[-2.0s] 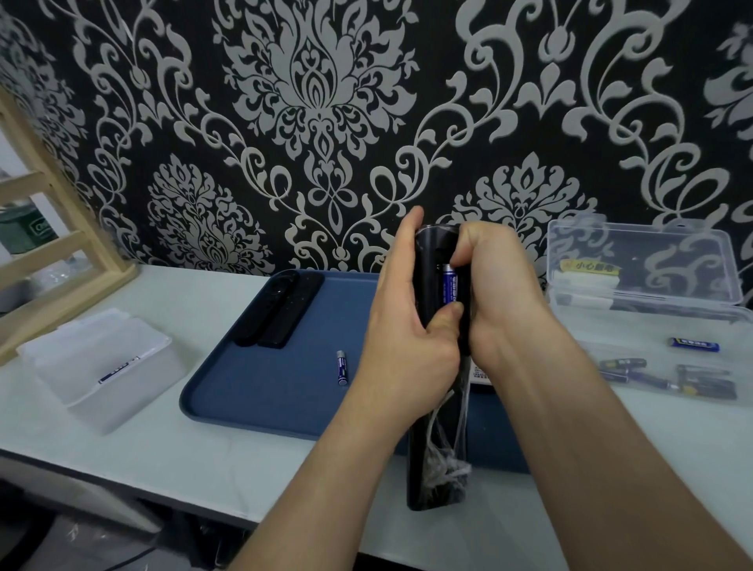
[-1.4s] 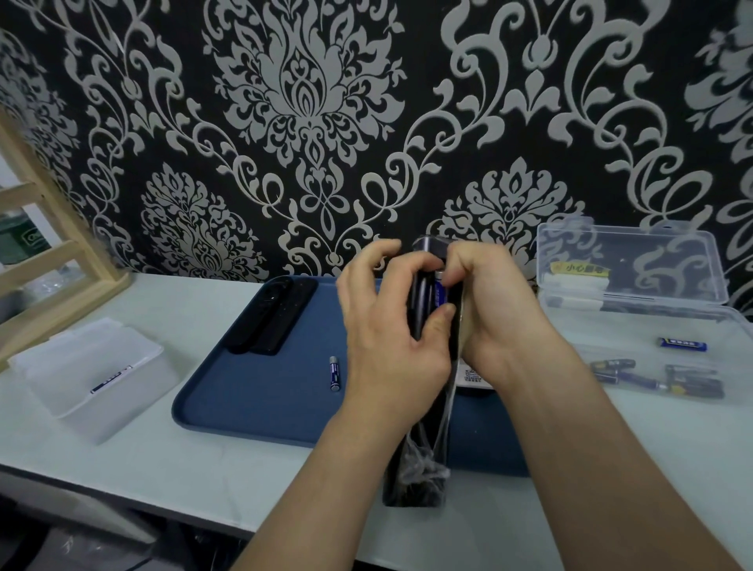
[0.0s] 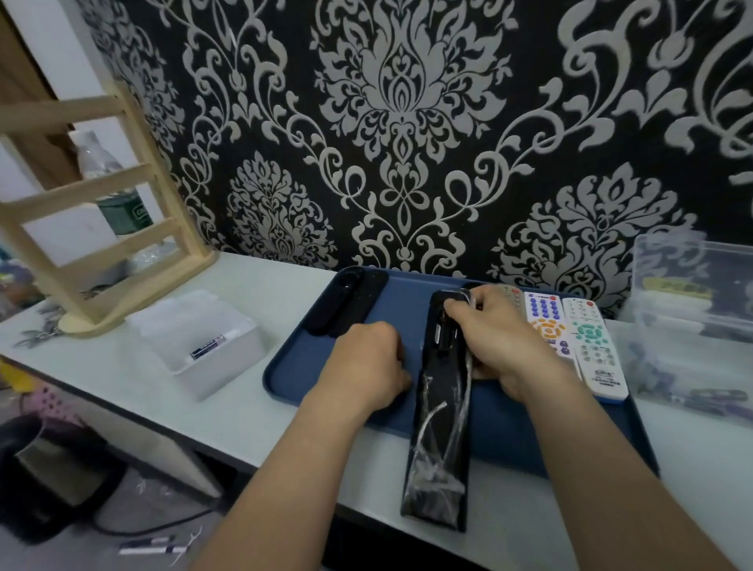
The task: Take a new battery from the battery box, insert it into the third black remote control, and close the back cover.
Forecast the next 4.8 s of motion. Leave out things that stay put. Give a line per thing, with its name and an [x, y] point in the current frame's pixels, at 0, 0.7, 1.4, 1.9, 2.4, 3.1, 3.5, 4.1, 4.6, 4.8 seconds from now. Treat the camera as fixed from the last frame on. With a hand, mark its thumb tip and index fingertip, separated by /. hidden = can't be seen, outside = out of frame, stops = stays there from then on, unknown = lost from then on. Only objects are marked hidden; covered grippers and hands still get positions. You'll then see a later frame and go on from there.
large black remote in plastic wrap: [442, 406] [398, 337] [534, 335] outside outside outside outside outside outside [701, 378]
black and gold battery: hidden hidden hidden hidden hidden hidden hidden hidden [692, 310] [596, 300]
black and gold battery: hidden hidden hidden hidden hidden hidden hidden hidden [667, 323] [636, 312]
left hand: [403, 367]/[397, 362] [217, 308]/[228, 293] [564, 341]/[560, 303] [721, 343]/[743, 346] [719, 363]/[746, 383] [716, 362]/[709, 360] outside outside [725, 282]/[711, 274] [602, 272]/[606, 269]
right hand: [443, 296]/[446, 299] [441, 281]/[433, 282] [544, 275]/[537, 265] outside outside outside outside outside outside/[715, 291] [665, 287]/[656, 276]

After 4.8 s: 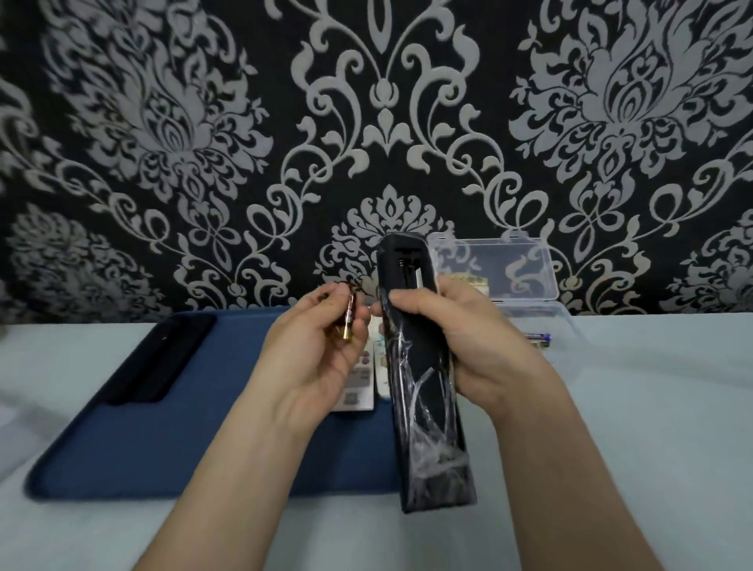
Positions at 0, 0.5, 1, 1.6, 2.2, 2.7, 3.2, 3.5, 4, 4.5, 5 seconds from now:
large black remote in plastic wrap: [421, 371] [325, 391] [332, 379] [331, 376] [331, 379] [336, 384] [343, 389] [350, 386] [345, 373] [340, 364] [338, 364]
black and gold battery: [349, 317] [322, 311] [289, 304] [279, 300] [275, 300] [309, 297] [328, 319] [336, 303] [349, 286] [337, 283] [338, 283]
black and gold battery: [370, 324] [296, 314] [212, 303] hidden hidden hidden hidden hidden hidden [287, 302] [277, 319]
left hand: [351, 290]/[352, 288] [306, 301]/[315, 285] [275, 283]/[268, 273] [268, 291]/[291, 281] [301, 297]/[300, 275] [318, 295]/[310, 265] [325, 303]/[327, 273] [331, 317]/[343, 284] [291, 294]/[317, 288] [292, 309]/[296, 285] [308, 308]/[316, 284]
right hand: [384, 298]/[382, 289] [284, 332]/[280, 323] [321, 286]/[297, 303] [339, 279]/[297, 304] [334, 287]/[297, 302] [330, 287]/[315, 287] [340, 285]/[327, 287] [345, 285]/[328, 293] [339, 298]/[323, 283] [328, 296]/[317, 254] [329, 294]/[316, 254]

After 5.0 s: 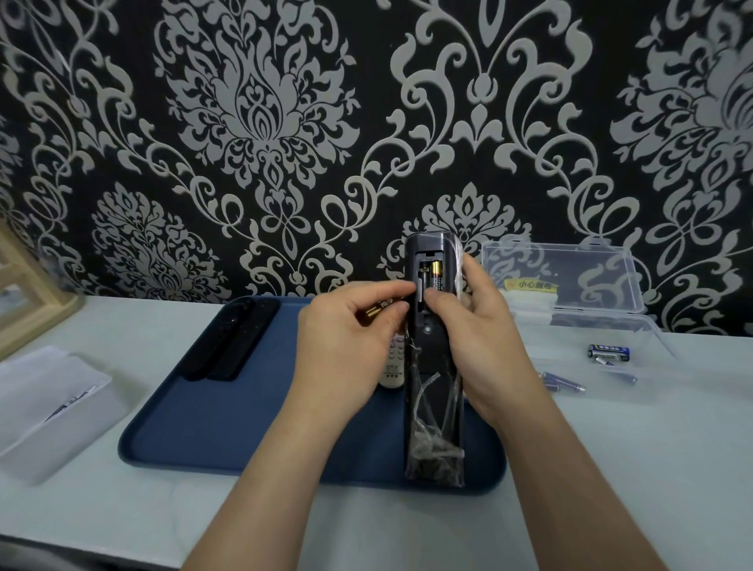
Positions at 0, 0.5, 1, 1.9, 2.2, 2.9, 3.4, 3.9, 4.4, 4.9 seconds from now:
large black remote in plastic wrap: [433, 360] [434, 361] [434, 363] [417, 367] [419, 370] [428, 387] [389, 398] [376, 400] [375, 387] [375, 396]
flat black battery cover: [318, 433] [318, 433] [318, 433] [318, 433] [318, 433] [318, 433] [304, 369] [294, 316] [293, 312] [324, 326]
black and gold battery: [437, 278] [437, 278] [433, 280] [406, 284] [411, 282] [415, 306] [378, 311] [366, 308] [371, 305] [360, 313]
black and gold battery: [376, 310] [414, 301] [419, 311] [393, 287] [397, 286] [403, 308] [369, 314] [355, 310] [359, 308] [349, 306]
left hand: [405, 302]/[422, 277] [424, 305]/[428, 277] [427, 324]/[431, 285] [401, 322]/[381, 266] [400, 319]/[382, 265] [362, 352]/[343, 328] [315, 338]/[305, 328] [278, 287]/[283, 285] [286, 306]/[291, 278] [322, 300]/[334, 279]
right hand: [424, 289]/[418, 248] [427, 295]/[415, 252] [429, 300]/[410, 257] [396, 296]/[381, 257] [400, 294]/[386, 261] [398, 323]/[388, 293] [365, 323]/[356, 308] [337, 332]/[339, 304] [376, 290]/[346, 282] [362, 291]/[333, 279]

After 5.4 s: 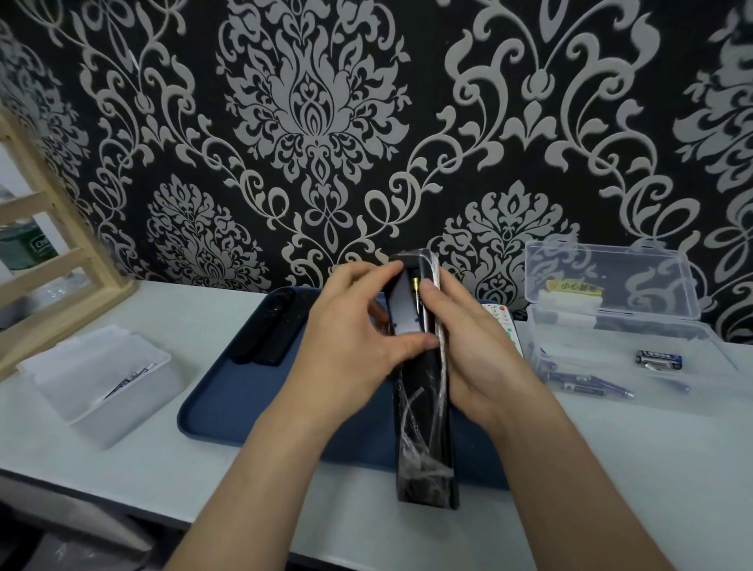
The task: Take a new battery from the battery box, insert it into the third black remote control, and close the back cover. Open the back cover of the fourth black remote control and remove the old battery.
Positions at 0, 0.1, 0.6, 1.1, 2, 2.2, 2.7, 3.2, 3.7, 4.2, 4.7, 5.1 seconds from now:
large black remote in plastic wrap: [422, 379] [421, 377] [423, 374] [439, 378] [408, 375] [354, 293] [316, 334] [318, 345] [304, 343] [298, 345] stops
flat black battery cover: [404, 304] [408, 309] [418, 301] [428, 297] [378, 288] [327, 264] hidden hidden hidden hidden hidden hidden
slim black remote: [402, 347] [402, 347] [402, 347] [402, 347] [402, 347] [402, 347] [402, 347] [402, 347] [366, 332] [355, 344] [432, 301] [426, 317]
curved black battery cover: hidden hidden hidden hidden hidden hidden hidden hidden hidden hidden [428, 346] [435, 363]
left hand: [438, 340]/[403, 256] [444, 355]/[413, 261] [445, 332]/[414, 268] [446, 322]/[423, 262] [385, 317]/[371, 261] [337, 274]/[315, 236] [321, 364]/[320, 356] [320, 388]/[307, 333] [310, 374]/[300, 337] [355, 345]/[346, 351] [418, 315]/[428, 289] [426, 290]/[416, 315]
right hand: [418, 282]/[395, 262] [423, 281]/[400, 263] [427, 275]/[405, 252] [443, 260]/[429, 238] [374, 308]/[360, 293] [359, 328]/[357, 307] [349, 350]/[321, 292] [348, 353]/[343, 322] [360, 373]/[362, 339] [394, 348]/[387, 331] [429, 309]/[411, 299] [421, 307]/[400, 305]

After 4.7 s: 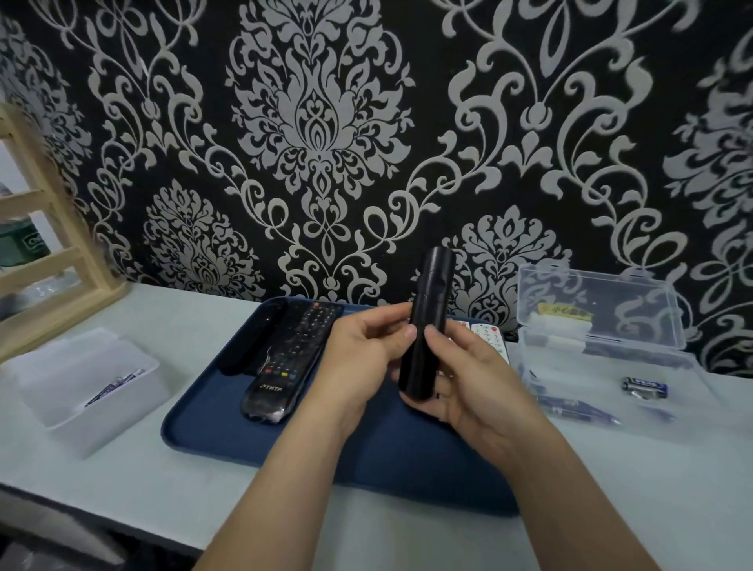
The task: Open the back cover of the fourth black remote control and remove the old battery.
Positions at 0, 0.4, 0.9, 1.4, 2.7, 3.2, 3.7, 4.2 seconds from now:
slim black remote: [426, 323] [416, 338] [403, 357] [407, 344] [437, 340] [405, 338] [388, 329] [389, 329]
curved black battery cover: [420, 365] [428, 383] [413, 400] [418, 386] [381, 337] [346, 405] [329, 428] [329, 428]
left hand: [411, 333]/[422, 308] [420, 309]/[409, 334] [401, 341]/[399, 349] [408, 314]/[420, 336] [356, 339]/[388, 296] [335, 398]/[354, 366] [359, 362]/[363, 351] [383, 383]/[390, 334]
right hand: [422, 328]/[405, 317] [414, 325]/[393, 323] [391, 366]/[382, 334] [402, 334]/[387, 315] [438, 331]/[425, 313] [402, 332]/[388, 315] [392, 339]/[369, 303] [392, 331]/[364, 319]

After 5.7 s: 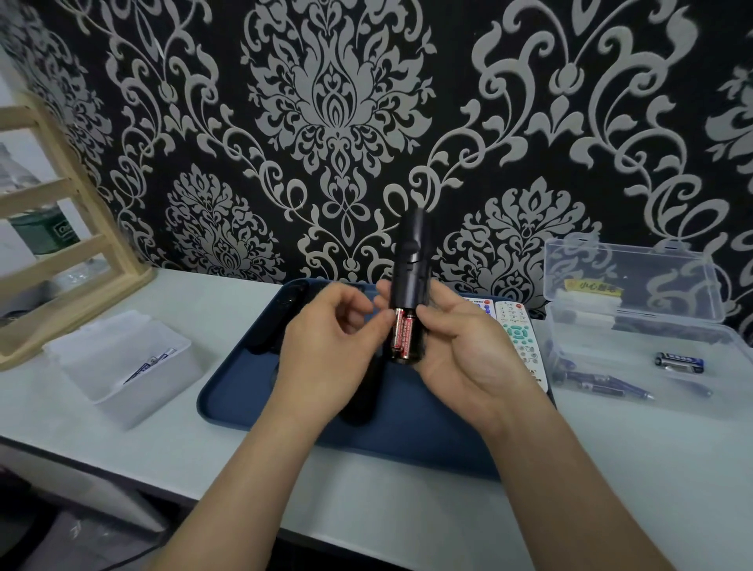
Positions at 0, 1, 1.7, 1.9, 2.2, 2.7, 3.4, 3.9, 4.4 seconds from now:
slim black remote: [409, 286] [407, 291] [409, 282] [409, 284] [406, 289] [414, 296] [416, 295] [405, 299] [402, 300]
left hand: [397, 314]/[379, 314] [406, 320]/[414, 317] [399, 318]/[412, 293] [400, 316]/[415, 295] [410, 311]/[426, 300] [415, 327]/[433, 313] [417, 327]/[438, 310] [412, 336]/[427, 322] [409, 339]/[425, 324]
right hand: [407, 310]/[384, 277] [411, 297]/[385, 282] [404, 294]/[384, 294] [404, 297]/[378, 296] [403, 302]/[381, 295] [415, 304]/[392, 306] [414, 300]/[390, 304] [405, 307]/[383, 306] [403, 309]/[381, 309]

